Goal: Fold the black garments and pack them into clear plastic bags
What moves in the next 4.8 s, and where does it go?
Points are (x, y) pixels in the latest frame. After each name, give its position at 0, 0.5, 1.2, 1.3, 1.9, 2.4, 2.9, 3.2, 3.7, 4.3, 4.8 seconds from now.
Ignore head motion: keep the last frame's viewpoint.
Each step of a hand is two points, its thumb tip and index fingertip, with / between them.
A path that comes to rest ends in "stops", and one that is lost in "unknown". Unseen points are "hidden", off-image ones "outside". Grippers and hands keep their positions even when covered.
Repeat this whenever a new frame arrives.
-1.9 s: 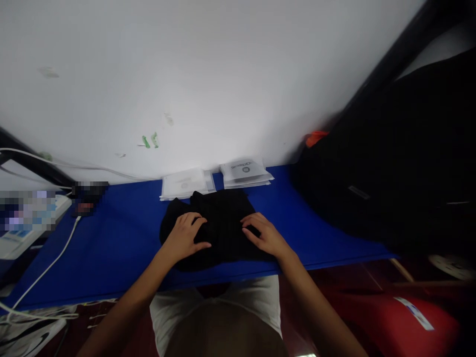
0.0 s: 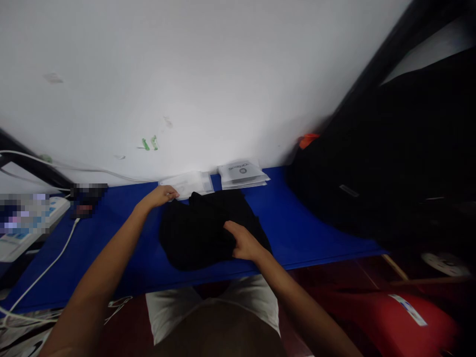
black garment: (222, 236) (221, 238) (218, 246) (216, 241) (213, 243) (214, 234) (216, 225) (216, 218) (221, 216) hidden hidden
clear plastic bag with logo: (185, 184) (187, 184) (208, 212) (208, 209) (208, 212) (212, 217) (211, 218) (206, 217) (204, 218) (196, 218) (192, 227)
left hand: (178, 195)/(177, 198) (176, 193)/(182, 193) (196, 242)/(218, 224) (198, 237)/(216, 219) (197, 247)/(219, 217) (210, 252)/(230, 229) (200, 245)/(210, 245) (190, 238)/(199, 236) (193, 237)/(200, 235) (166, 228)/(170, 229) (181, 240)/(183, 240)
right hand: (228, 247)/(224, 239) (228, 249)/(222, 237) (231, 246)/(218, 239) (230, 241)/(217, 234) (221, 236)/(209, 229) (216, 227)/(209, 222) (218, 229)/(211, 222) (212, 242)/(204, 235) (198, 238)/(196, 236) (230, 215)/(225, 215) (219, 232)/(203, 222)

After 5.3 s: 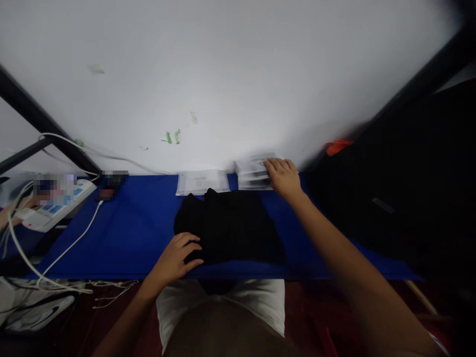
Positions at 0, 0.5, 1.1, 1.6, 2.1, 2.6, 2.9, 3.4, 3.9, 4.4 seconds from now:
black garment: (227, 238) (227, 238) (225, 242) (226, 234) (228, 209) (230, 209) (231, 218) (223, 216) (222, 221) (218, 220)
left hand: (201, 259)/(202, 250) (192, 260)/(199, 256) (189, 253)/(194, 254) (186, 231)/(188, 230) (210, 198)/(208, 190) (206, 204)/(210, 202) (206, 228)/(211, 225) (185, 205)/(187, 206) (184, 226)/(182, 214) (169, 210)/(165, 209)
right hand: (272, 176)/(263, 163) (265, 194)/(257, 178) (273, 259)/(257, 244) (270, 234)/(263, 231) (252, 198)/(246, 194) (254, 201)/(250, 199) (262, 225)/(259, 226) (259, 224)/(256, 223) (263, 221)/(261, 222) (270, 218)/(267, 220)

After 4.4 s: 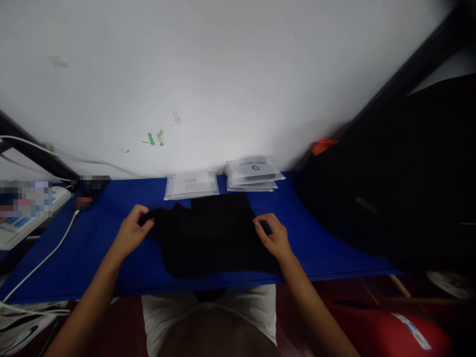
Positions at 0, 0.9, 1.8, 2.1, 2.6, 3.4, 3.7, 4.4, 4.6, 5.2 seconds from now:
black garment: (205, 225) (210, 227) (227, 229) (223, 241) (226, 248) (211, 266) (212, 254) (219, 243) (221, 239) (228, 226)
clear plastic bag with logo: (191, 184) (191, 184) (191, 184) (191, 184) (193, 185) (213, 224) (207, 221) (212, 231) (212, 235) (216, 231)
left hand: (152, 218)/(147, 216) (176, 229)/(166, 226) (216, 238)/(224, 227) (223, 251)/(230, 239) (179, 195)/(181, 196) (192, 247)/(212, 235) (192, 254)/(217, 233) (204, 266)/(224, 249) (196, 262)/(209, 261) (191, 252)/(197, 255)
right hand: (257, 221)/(255, 222) (256, 221)/(255, 222) (256, 223)/(254, 221) (235, 248)/(221, 226) (235, 257)/(225, 244) (225, 272)/(216, 270) (229, 254)/(213, 243) unknown

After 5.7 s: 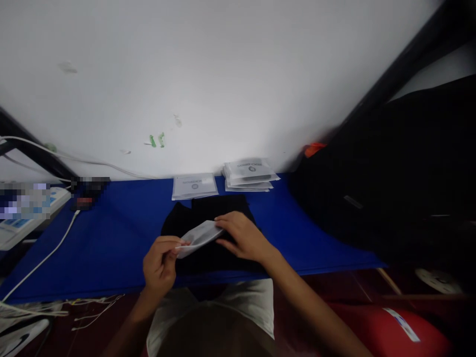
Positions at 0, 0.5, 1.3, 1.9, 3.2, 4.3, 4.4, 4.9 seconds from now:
black garment: hidden (217, 237) (206, 251) (209, 231) (195, 234) (187, 231) stops
clear plastic bag with logo: (199, 237) (245, 165) (255, 162) stops
left hand: (176, 245)/(180, 247) (186, 254)/(186, 242) (171, 282)/(183, 269) (183, 214)/(185, 208) (158, 238)/(162, 241) (172, 232)/(172, 220) (177, 238)/(178, 227) (165, 232)/(155, 230)
right hand: (220, 236)/(215, 227) (257, 179)/(244, 165) (241, 285)/(230, 251) (240, 211)/(234, 200) (228, 222)/(226, 224) stops

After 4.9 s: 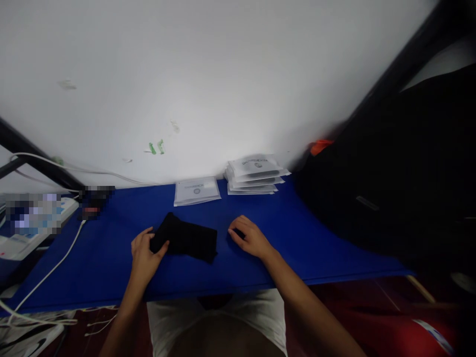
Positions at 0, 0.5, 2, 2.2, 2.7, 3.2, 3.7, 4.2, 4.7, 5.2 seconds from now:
black garment: (186, 239) (202, 247) (214, 293) (212, 278) (213, 268) (209, 262) (204, 255) hidden hidden hidden
clear plastic bag with logo: (197, 190) (197, 190) (204, 217) (220, 236) (208, 234) (209, 237) (206, 237) (205, 232) (202, 245) (203, 245)
left hand: (166, 241)/(157, 238) (202, 269)/(203, 256) (192, 235)/(203, 235) (201, 261)/(215, 247) (198, 267)/(219, 242) (208, 272)/(224, 251) (196, 261)/(201, 251) (182, 258)/(195, 250) (199, 268)/(201, 267) (196, 266)/(204, 270)
right hand: (230, 230)/(230, 234) (229, 233)/(227, 232) (222, 299)/(209, 288) (220, 275)/(209, 272) (221, 267)/(210, 241) unknown

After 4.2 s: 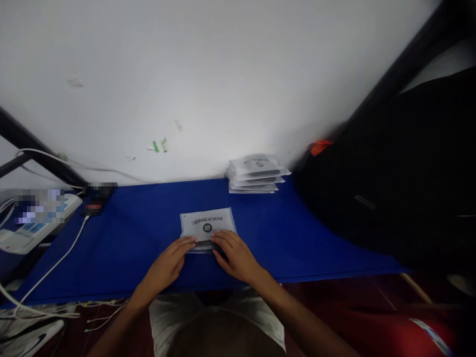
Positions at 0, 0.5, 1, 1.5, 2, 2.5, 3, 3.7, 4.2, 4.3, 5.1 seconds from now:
clear plastic bag with logo: (207, 228) (206, 240) (207, 240) (188, 232) (206, 237) (252, 164) (255, 164) stops
left hand: (184, 254)/(197, 246) (202, 262)/(204, 261) (199, 260)/(207, 264) (160, 231)/(163, 233) (190, 242)/(193, 240) (192, 234)/(194, 229) (195, 236)/(196, 228) (196, 236)/(196, 229) (195, 236)/(197, 229) (196, 237)/(197, 229) (202, 201)/(202, 192)
right hand: (215, 251)/(210, 240) (210, 263)/(204, 250) (206, 264)/(202, 261) (225, 244)/(220, 245) (226, 248)/(212, 232) (266, 170)/(256, 157) (260, 174)/(256, 161) (250, 172)/(244, 167) (243, 176)/(241, 165) (243, 178)/(240, 165) (209, 202)/(205, 195)

